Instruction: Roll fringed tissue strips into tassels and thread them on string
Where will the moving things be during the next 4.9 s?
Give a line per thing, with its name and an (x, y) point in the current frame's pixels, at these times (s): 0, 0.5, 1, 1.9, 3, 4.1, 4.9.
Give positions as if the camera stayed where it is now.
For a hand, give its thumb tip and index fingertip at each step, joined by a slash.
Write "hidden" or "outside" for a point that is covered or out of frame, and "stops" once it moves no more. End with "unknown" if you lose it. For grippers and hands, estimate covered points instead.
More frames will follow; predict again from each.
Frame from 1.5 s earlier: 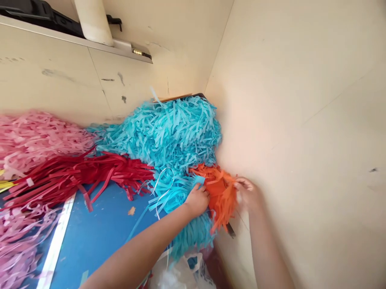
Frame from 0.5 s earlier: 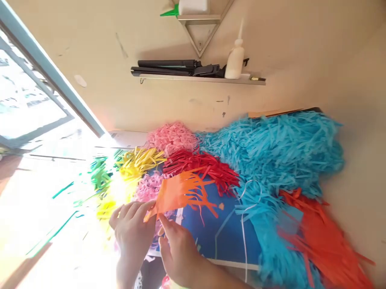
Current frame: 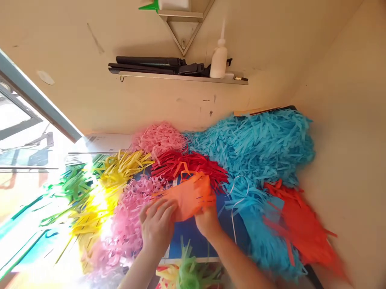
orange fringed tissue sheet: (186, 198) (208, 208) (202, 211) (198, 212) (200, 210) stops
left hand: (172, 211)/(179, 207) (199, 215)/(203, 218) (191, 219)/(191, 220) (188, 207)/(185, 211) (196, 220)/(199, 216) (187, 206)/(185, 211) (189, 209)/(193, 210)
right hand: (193, 202)/(190, 192) (223, 225)/(219, 212) (213, 212)/(210, 215) (208, 206)/(209, 208) (210, 216)/(206, 212) (209, 206)/(212, 211) (207, 208)/(205, 208)

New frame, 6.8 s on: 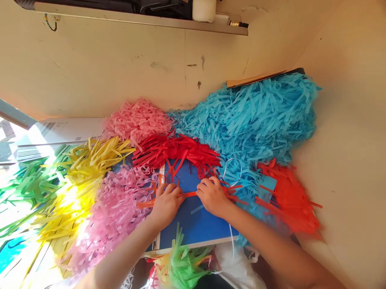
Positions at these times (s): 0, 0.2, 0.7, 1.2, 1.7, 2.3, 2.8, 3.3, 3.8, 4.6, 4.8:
orange fringed tissue sheet: (189, 194) (190, 192) (188, 193) (191, 195) (190, 193) (191, 190) (200, 255) (186, 241) (181, 240) (186, 243) (184, 246)
left hand: (180, 195)/(185, 196) (184, 196)/(186, 196) (185, 193)/(186, 196) (180, 195)/(178, 197) (181, 193)/(184, 193) (185, 194)/(191, 193) (192, 220)/(195, 221) (186, 213)/(188, 213) (184, 208)/(186, 213) (187, 211)/(189, 217) (189, 212)/(191, 218)
right hand: (200, 193)/(198, 194) (197, 191)/(198, 195) (193, 192)/(193, 195) (202, 193)/(205, 195) (201, 189)/(200, 191) (193, 191)/(194, 195) (194, 228)/(199, 221) (192, 188)/(190, 189) (217, 160)/(213, 162) (206, 175)/(204, 175) (215, 166)/(212, 160)

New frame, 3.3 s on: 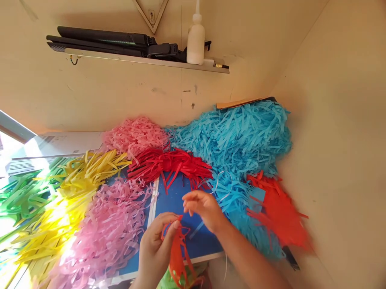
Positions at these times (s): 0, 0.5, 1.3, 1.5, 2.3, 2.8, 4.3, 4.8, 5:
orange fringed tissue sheet: (177, 250) (173, 251) (177, 254) (176, 258) (175, 255) (171, 259) (180, 269) (186, 247) (187, 245)
left hand: (178, 222)/(180, 223) (177, 218)/(178, 224) (179, 221)/(181, 228) (181, 222)/(183, 229) (175, 218)/(176, 224) (178, 218)/(179, 223) (194, 236)/(194, 238) (194, 232)/(197, 233) (197, 233)/(201, 235)
right hand: (185, 199)/(183, 200) (210, 173)/(207, 175) (199, 187)/(197, 188) (208, 178)/(205, 173) (186, 178)/(186, 179) (187, 210)/(184, 210) (200, 234)/(197, 232) (203, 229)/(199, 234) (204, 229)/(200, 232)

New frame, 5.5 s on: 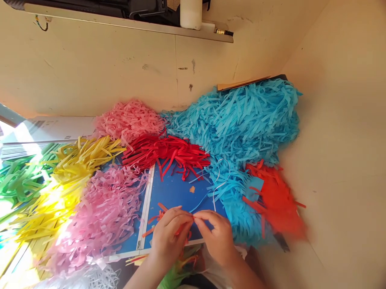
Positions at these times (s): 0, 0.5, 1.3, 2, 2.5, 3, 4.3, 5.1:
orange fringed tissue sheet: (183, 230) (179, 243) (179, 243) (168, 225) (156, 243) (157, 234) (175, 252) (175, 252)
light blue fringed tissue sheet: hidden hidden hidden hidden hidden (254, 186) (258, 183) (263, 187)
white string: (214, 202) (215, 210) (200, 198) (213, 223) (244, 220) (246, 208) (250, 217) (250, 217)
left hand: (188, 221)/(193, 222) (186, 216)/(186, 220) (181, 217)/(180, 216) (190, 235)/(189, 236) (196, 251)/(199, 249) (229, 271)/(231, 269) (267, 187)/(266, 188) (275, 190)/(276, 190)
right hand: (198, 217)/(193, 219) (217, 182)/(213, 183) (190, 223)/(190, 231) (224, 207)/(217, 213) (259, 162)/(259, 154) (264, 177)/(263, 184) (274, 190)/(274, 197) (281, 193)/(286, 205)

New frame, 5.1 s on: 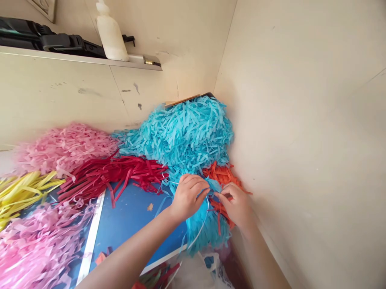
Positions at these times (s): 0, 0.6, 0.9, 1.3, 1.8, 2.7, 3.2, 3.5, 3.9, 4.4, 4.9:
light blue fringed tissue sheet: (213, 188) (215, 189) (212, 190) (261, 182) (203, 195) (97, 239) (101, 225) (73, 238) (154, 221) (141, 224) (141, 227)
left hand: (209, 189)/(211, 188) (209, 190)/(210, 193) (199, 180)/(201, 182) (185, 165)/(184, 166) (184, 204)/(187, 199) (52, 232)/(60, 230) (39, 251)/(51, 222) outside/(26, 241) (124, 245)/(135, 229) (113, 246)/(123, 239) (116, 228)/(118, 233)
right hand: (217, 191)/(222, 200) (217, 194)/(217, 199) (221, 196)/(226, 200) (281, 183)/(287, 191) (207, 204)/(212, 208) (75, 243)/(86, 238) (83, 227)/(92, 224) (67, 252)/(69, 235) (166, 204)/(167, 194) (144, 225)/(143, 227) (140, 217)/(142, 218)

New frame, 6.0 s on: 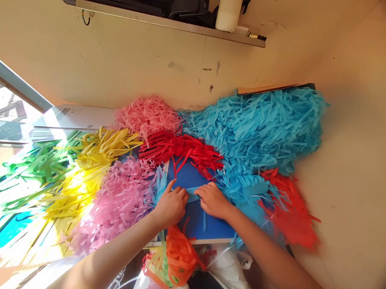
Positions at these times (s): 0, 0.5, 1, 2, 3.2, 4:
light blue fringed tissue sheet: (192, 194) (190, 191) (189, 192) (200, 191) (189, 189) (189, 188)
left hand: (184, 204)/(188, 200) (180, 193)/(180, 197) (180, 191)/(177, 195) (183, 196)/(186, 196) (180, 187)/(179, 190) (186, 192)/(186, 192)
right hand: (203, 199)/(194, 196) (200, 192)/(200, 193) (198, 188)/(202, 191) (213, 181)/(210, 181) (198, 187)/(201, 188) (193, 188)/(194, 191)

